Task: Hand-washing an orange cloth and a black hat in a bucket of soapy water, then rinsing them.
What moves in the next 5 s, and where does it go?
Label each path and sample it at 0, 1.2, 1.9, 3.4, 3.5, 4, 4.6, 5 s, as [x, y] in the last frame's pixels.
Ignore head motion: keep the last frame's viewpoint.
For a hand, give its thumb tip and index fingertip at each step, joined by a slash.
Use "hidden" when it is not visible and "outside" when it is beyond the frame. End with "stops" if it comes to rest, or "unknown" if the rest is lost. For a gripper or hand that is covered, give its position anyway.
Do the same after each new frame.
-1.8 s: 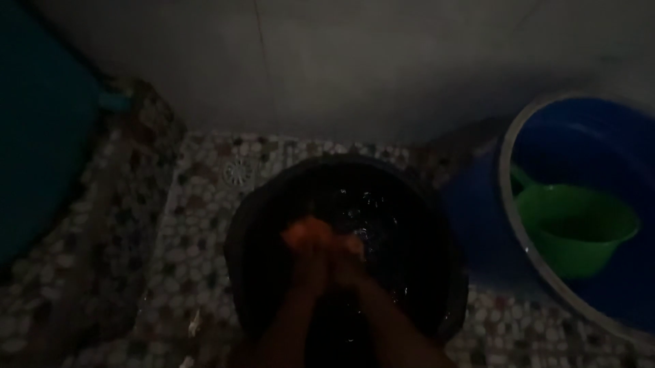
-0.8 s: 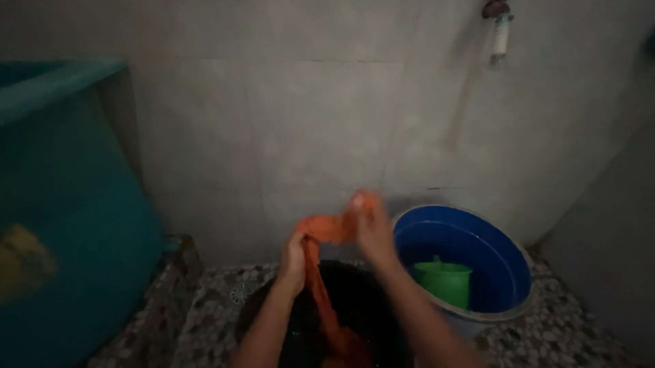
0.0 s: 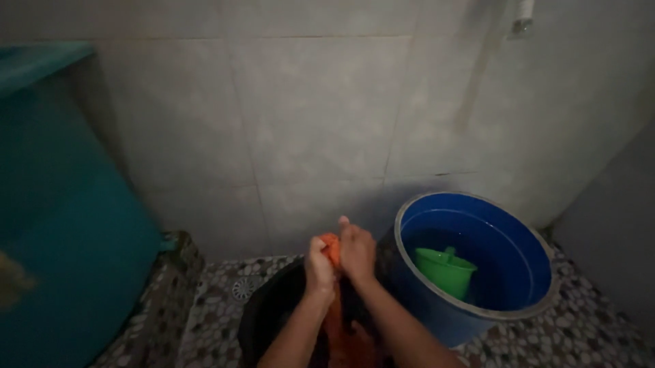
orange cloth: [332, 261] [338, 265] [331, 337] [325, 308] [333, 320] [341, 332] [335, 309] [338, 294]
left hand: [319, 241]/[330, 252] [323, 244]/[336, 257] [333, 239]/[340, 254] [311, 236]/[319, 255] [317, 238]/[329, 251] [334, 246]/[340, 264] [334, 238]/[337, 261] [324, 230]/[331, 250]
right hand: [344, 220]/[345, 241] [361, 224]/[357, 236] [349, 214]/[350, 237] [315, 256]/[324, 262] [324, 240]/[330, 253] [355, 228]/[355, 239] [344, 223]/[353, 224] [334, 231]/[343, 238]

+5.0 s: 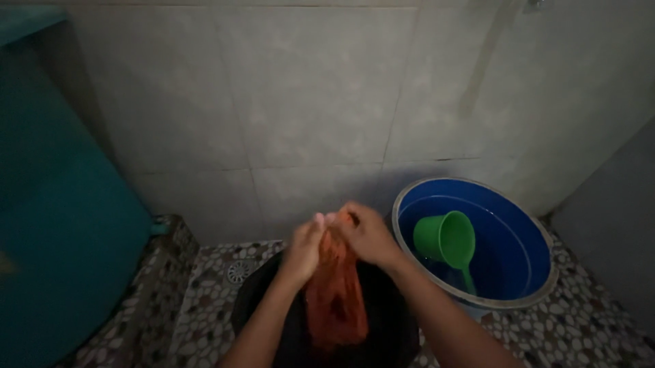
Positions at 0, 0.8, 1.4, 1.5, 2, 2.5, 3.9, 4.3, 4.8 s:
orange cloth: [335, 281] [338, 298] [323, 240] [328, 291] [328, 269] [360, 202] [367, 252] [374, 193] [292, 255]
left hand: [320, 217]/[328, 237] [329, 213]/[344, 224] [305, 204]/[317, 225] [315, 213]/[328, 230] [305, 200]/[324, 221] [305, 208]/[314, 230] [359, 231]/[354, 254] [324, 237]/[316, 245] [277, 208]/[288, 222]
right hand: [331, 217]/[340, 225] [348, 202]/[347, 230] [308, 238]/[305, 245] [329, 209]/[327, 226] [322, 212]/[322, 215] [385, 166]/[376, 177] [372, 170]/[373, 186] [410, 135]/[426, 140] [290, 246]/[301, 245]

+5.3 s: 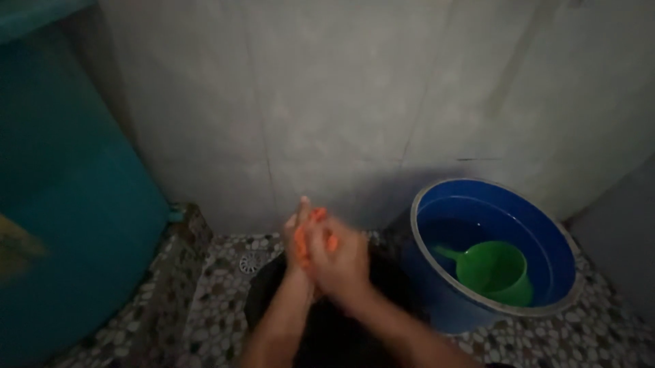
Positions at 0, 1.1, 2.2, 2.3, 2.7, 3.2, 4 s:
orange cloth: [312, 238] [384, 196] [363, 203] [363, 214] [362, 221] [368, 215] [328, 234]
left hand: [303, 202]/[319, 217] [343, 224]/[348, 219] [291, 198]/[294, 224] [297, 206]/[291, 223] [389, 275]/[365, 206] [339, 231]/[329, 226] [308, 202]/[340, 213]
right hand: [310, 231]/[315, 234] [421, 159]/[406, 163] [397, 166]/[397, 181] [396, 166]/[393, 180] [357, 162]/[343, 168] [428, 167]/[431, 174] [327, 220]/[332, 204]

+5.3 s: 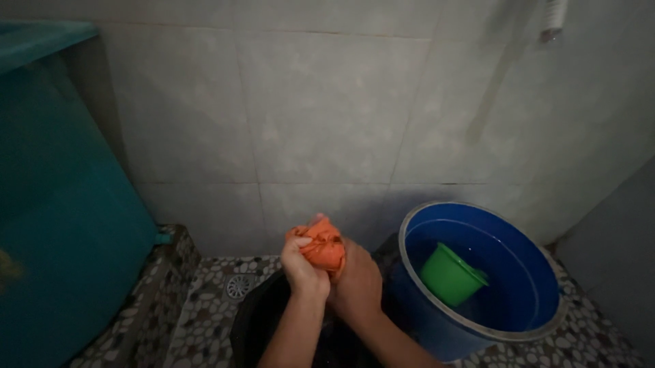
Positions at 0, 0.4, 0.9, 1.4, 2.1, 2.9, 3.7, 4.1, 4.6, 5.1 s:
orange cloth: [321, 247] [329, 265] [330, 275] [330, 268] [334, 263] [328, 258] [360, 221] [337, 214] [297, 275] [317, 306]
left hand: [304, 236]/[305, 222] [311, 227]/[311, 246] [324, 232]/[324, 249] [334, 232]/[331, 239] [304, 222]/[307, 240] [318, 229]/[308, 212] [348, 236]/[352, 213] [326, 190]/[327, 201] [330, 219]/[322, 200] [330, 219]/[334, 227]
right hand: [320, 273]/[339, 240] [320, 286]/[324, 280] [320, 307]/[318, 288] [322, 301]/[330, 270] [327, 271]/[338, 262] [344, 266]/[345, 244] [394, 186]/[373, 179] [371, 199]/[372, 191] [332, 233]/[321, 231] [307, 246]/[313, 245]

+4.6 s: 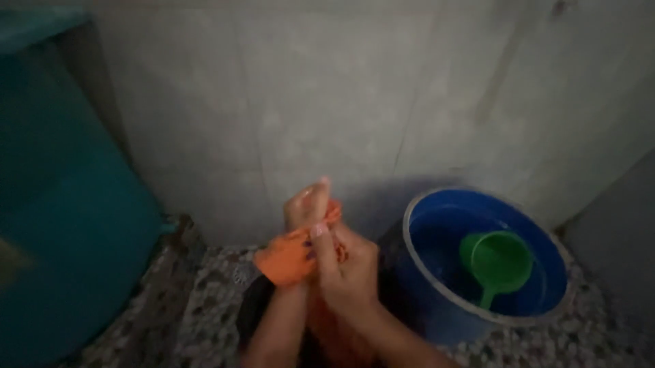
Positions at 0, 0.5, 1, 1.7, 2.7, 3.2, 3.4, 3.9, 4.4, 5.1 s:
orange cloth: [304, 256] [323, 286] [307, 244] [363, 211] [350, 234] [357, 250] [339, 236] [319, 227] [351, 229] [314, 211]
left hand: [335, 203]/[326, 185] [334, 204]/[338, 212] [263, 177]/[269, 163] [367, 231]/[360, 216] [339, 204]/[350, 221] [342, 206]/[353, 218] [308, 187]/[325, 190] [270, 171]/[254, 164] [351, 252]/[343, 219] [300, 216]/[307, 201]
right hand: [337, 215]/[326, 214] [313, 230]/[318, 229] [328, 246]/[309, 261] [370, 163]/[382, 161] [364, 203]/[362, 219] [367, 198]/[367, 226] [368, 197]/[351, 198] [344, 241]/[342, 232] [371, 187]/[360, 181] [322, 226]/[329, 223]

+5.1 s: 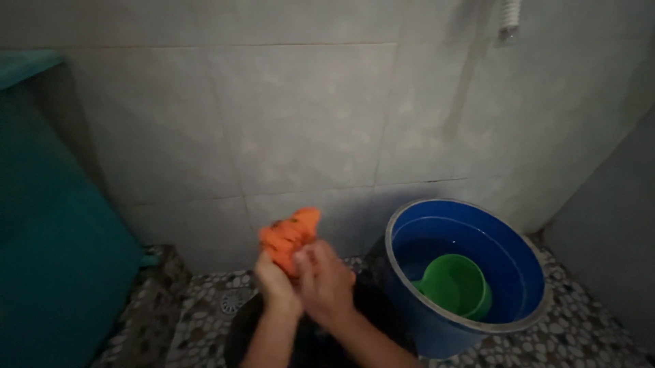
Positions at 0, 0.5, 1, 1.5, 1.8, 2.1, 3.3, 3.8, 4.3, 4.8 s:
orange cloth: [290, 240] [302, 243] [285, 249] [304, 243] [328, 273] [314, 255] [323, 223] [306, 256] [320, 265] [327, 281]
left hand: [276, 246]/[284, 230] [278, 214]/[290, 231] [268, 227]/[287, 239] [291, 230]/[306, 241] [304, 235]/[317, 244] [268, 222]/[281, 228] [326, 241]/[320, 227] [312, 239]/[321, 239] [330, 288]/[326, 262] [318, 276]/[316, 270]
right hand: [297, 257]/[305, 253] [296, 260]/[299, 278] [305, 247]/[303, 266] [316, 234]/[310, 242] [341, 216]/[341, 239] [344, 210]/[351, 220] [322, 250]/[320, 246] [327, 262]/[315, 209] [334, 272]/[335, 254] [328, 299]/[333, 298]

